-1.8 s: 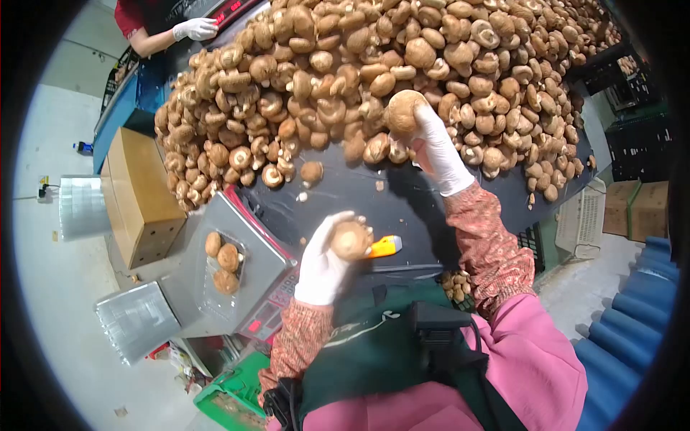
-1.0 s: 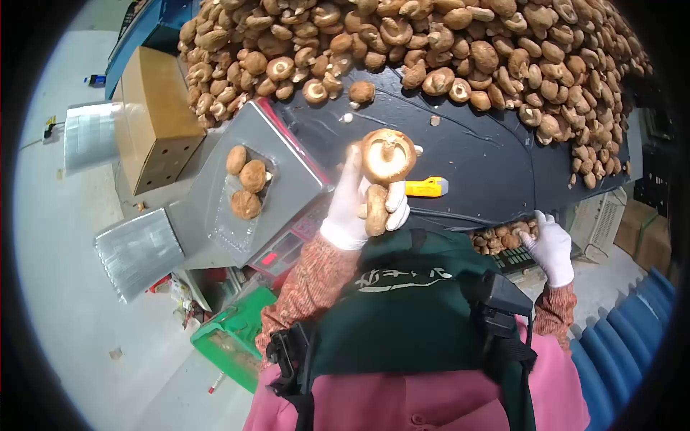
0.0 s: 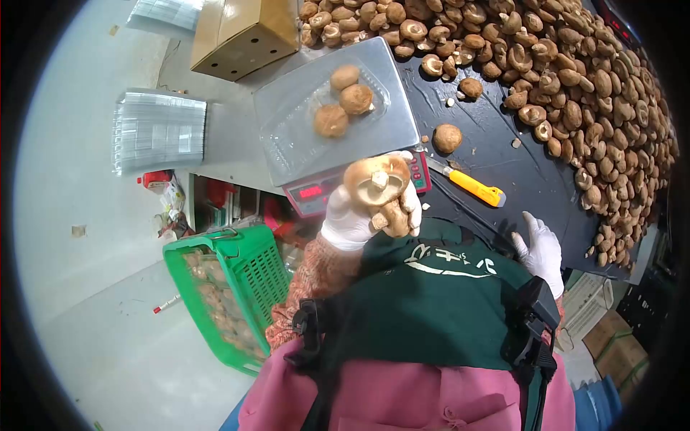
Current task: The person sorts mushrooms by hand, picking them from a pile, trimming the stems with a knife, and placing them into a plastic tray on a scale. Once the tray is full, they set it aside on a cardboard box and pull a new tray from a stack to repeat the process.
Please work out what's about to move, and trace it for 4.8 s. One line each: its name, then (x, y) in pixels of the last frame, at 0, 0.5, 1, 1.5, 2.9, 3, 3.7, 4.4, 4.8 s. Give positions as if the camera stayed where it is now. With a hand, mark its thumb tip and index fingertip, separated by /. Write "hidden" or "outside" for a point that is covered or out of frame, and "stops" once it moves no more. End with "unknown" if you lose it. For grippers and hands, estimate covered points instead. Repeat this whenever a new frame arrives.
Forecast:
light brown mushroom: (376, 179) (296, 122) (301, 125) stops
light brown mushroom: (394, 218) (315, 168) (264, 137) (301, 154) stops
dark brown mushroom: (331, 121) (331, 121) (331, 121) (331, 121) (498, 216) (524, 240) hidden hidden hidden
round brown mushroom: (447, 138) (447, 138) (447, 138) (447, 138) (447, 138) (447, 138) (463, 132) (330, 122) (330, 126)
left hand: (329, 190)/(408, 150) (308, 140)/(284, 106) (288, 130)/(259, 111) (278, 148)/(253, 129) (480, 222)/(498, 175) (465, 191)/(480, 153) (452, 130)/(470, 117) (338, 133)/(316, 106) (279, 135)/(273, 126)
right hand: (516, 237)/(527, 214) (513, 238)/(525, 216) (511, 238)/(522, 217) (506, 230)/(516, 208) (517, 222)/(501, 194) (523, 247)/(525, 223) (526, 255)/(539, 235) (513, 242)/(523, 220) (515, 233)/(524, 215)

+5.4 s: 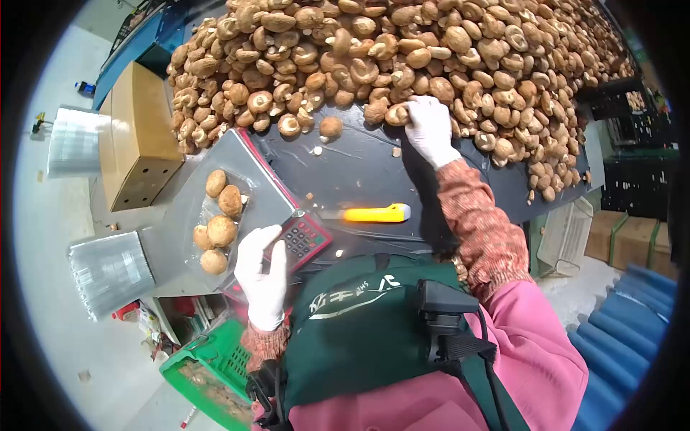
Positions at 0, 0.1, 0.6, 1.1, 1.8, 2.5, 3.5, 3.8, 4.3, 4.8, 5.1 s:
large brown mushroom with scratched cap: (399, 113) (398, 111) (332, 198) (285, 209) (314, 226) (324, 229) (328, 225) (310, 222) (325, 219) (350, 215) (456, 246)
left hand: (279, 245)/(275, 231) (285, 241)/(280, 225) (347, 224)/(312, 172) (268, 235)/(285, 186) (329, 253)/(286, 209) (342, 254)/(304, 214) (340, 251)/(309, 202) (300, 238)/(310, 206) (328, 244)/(298, 199) (343, 246)/(326, 200) (355, 252)/(353, 212)
right hand: (412, 119)/(407, 108) (399, 126)/(404, 117) (363, 188)/(352, 207) (361, 198)/(351, 202) (341, 221)/(329, 222) (345, 224)/(333, 213) (343, 235)/(337, 216) (340, 236)/(331, 225) (355, 224)/(345, 214) (363, 224)/(361, 195) (455, 256)/(461, 228)

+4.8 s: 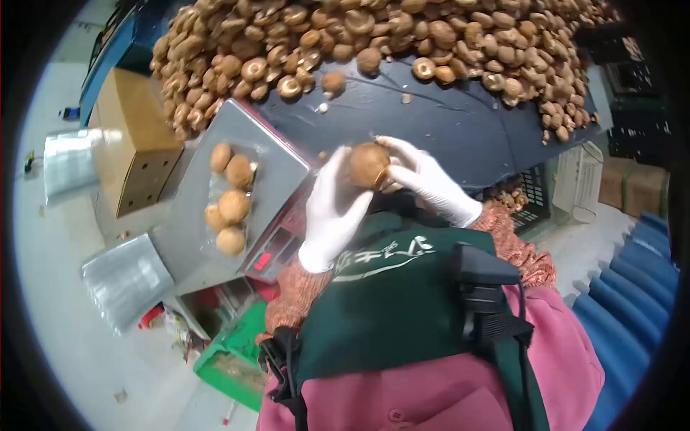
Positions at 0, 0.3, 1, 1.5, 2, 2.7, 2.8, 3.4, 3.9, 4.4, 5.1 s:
large brown mushroom with scratched cap: (369, 165) (481, 189) hidden hidden hidden hidden hidden hidden hidden hidden hidden
small tan mushroom: hidden (498, 80) (494, 88) (474, 106) (455, 97) (450, 94) (456, 95) (249, 194) (202, 237) stops
wrinkled brown mushroom: hidden hidden hidden hidden hidden outside (528, 8) (295, 133) (210, 187) stops
left hand: (366, 199)/(342, 151) (380, 204)/(372, 161) (394, 187)/(387, 154) (466, 125)/(458, 101) (448, 101)/(444, 89) (435, 86)/(440, 82) (440, 86)/(446, 81) (260, 211)/(231, 187) (211, 236)/(192, 236) (184, 273)/(176, 268) (191, 251)/(182, 242)
right hand: (386, 170)/(378, 142) (481, 199)/(483, 169) (495, 99)/(498, 86) (485, 120)/(479, 93) (533, 3)/outside (554, 11)/outside (551, 18)/(535, 4) (295, 150)/(273, 117) (210, 185)/(185, 177) (391, 87)/(387, 78) (466, 99)/(459, 93)

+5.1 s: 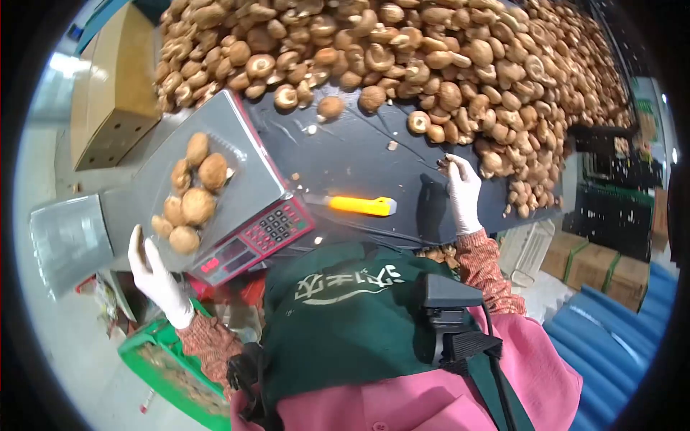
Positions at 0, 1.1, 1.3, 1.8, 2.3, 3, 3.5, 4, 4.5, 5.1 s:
small mushroom with cracked cap: (455, 187) (455, 187) (455, 187) (455, 187) (455, 187) (455, 187) (455, 187) (454, 188) (316, 163) (316, 163)
brown mushroom: (372, 98) (373, 113) (355, 126) (284, 191) (276, 204) (331, 210) (356, 182) (290, 158) stops
left hand: (146, 242)/(138, 227) (315, 215)/(315, 190) (313, 210)/(305, 178) (267, 217)/(269, 171) (250, 224)/(271, 183) (339, 231)/(326, 187) (354, 223)/(346, 183) (347, 216)/(347, 182) (346, 216)/(342, 181) (347, 214)/(342, 179)
right hand: (451, 165)/(446, 158) (398, 100)/(371, 109) (380, 109)/(342, 116) (320, 161)/(292, 193) (329, 183)/(315, 184) (339, 218)/(329, 188) (361, 186)/(363, 166) (449, 195)/(463, 178) (481, 163)/(492, 152) (513, 122)/(533, 116)

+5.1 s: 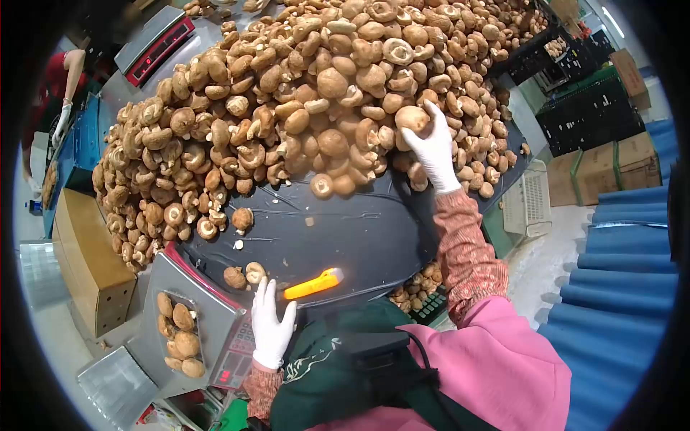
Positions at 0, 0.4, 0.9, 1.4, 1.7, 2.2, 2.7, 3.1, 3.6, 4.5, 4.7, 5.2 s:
wrinkled brown mushroom: (165, 325) (165, 325) (165, 325) (165, 325) (165, 325) (165, 325) (165, 325) (165, 325) (165, 336) hidden hidden (167, 346)
large tan mushroom: (412, 120) (411, 136) (297, 265) (256, 312) (261, 327) (229, 355) (208, 371) (200, 367) (212, 371) hidden hidden (172, 340)
left hand: (292, 306)/(272, 282) (293, 305)/(274, 280) (310, 298)/(276, 251) (279, 324)/(241, 292) (283, 337)/(247, 310) (250, 363)/(213, 347) (227, 373)/(189, 367) (222, 370)/(180, 364) (231, 374)/(194, 366) (182, 342)/(157, 330) (186, 338)/(159, 326) (156, 406)/(148, 399)
right hand: (404, 129)/(426, 103) (435, 134)/(412, 133) (302, 235)/(289, 254) (404, 167)/(396, 124) (270, 272)/(256, 261) (218, 323)/(202, 317) (191, 328)/(169, 315) (173, 326)/(155, 327) (167, 340)/(158, 335) (172, 335)/(156, 327) (178, 327)/(159, 315) (188, 288)/(175, 269)

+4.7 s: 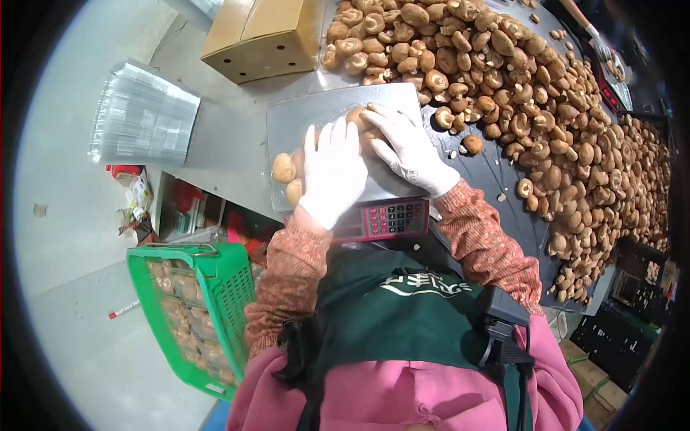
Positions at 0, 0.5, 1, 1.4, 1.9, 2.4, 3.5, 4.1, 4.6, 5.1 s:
clear plastic tray with mushrooms: (329, 156) (329, 156) (329, 156) (333, 157) (275, 51) outside stops
light brown mushroom: (317, 155) (317, 155) (317, 155) (305, 165) (241, 48) outside hidden hidden hidden hidden
light brown mushroom: (294, 192) (294, 192) (294, 192) (300, 197) (226, 74) outside hidden hidden hidden hidden
round brown mushroom: (347, 164) (347, 164) (347, 164) (334, 172) (264, 57) outside hidden hidden hidden hidden
small tan mushroom: (284, 167) (284, 167) (284, 167) (284, 169) (226, 56) hidden hidden hidden hidden hidden
wrinkled brown mushroom: hidden (315, 142) (315, 142) (317, 143) (266, 38) hidden hidden hidden hidden hidden
large tan mushroom: hidden (343, 144) (343, 144) (345, 146) (283, 36) outside hidden hidden hidden hidden
empty clear plastic tray: hidden hidden hidden hidden hidden (140, 105) (143, 114) (360, 160) (362, 148) (362, 148)
left hand: (356, 160)/(351, 121) (213, 173)/(207, 157) (261, 206)/(254, 196) (285, 208)/(278, 196) (216, 93)/(215, 80) (194, 91)/(189, 84) (131, 132)/(128, 129) (395, 216)/(424, 178) unknown
right hand: (374, 145)/(370, 116) (450, 138)/(450, 116) (427, 145)/(420, 132) (395, 139)/(393, 139) (336, 40)/(335, 43) (313, 2)/(311, 7) (504, 203)/(492, 195) (492, 233)/(483, 225) (488, 256)/(481, 246) (505, 253)/(499, 246)

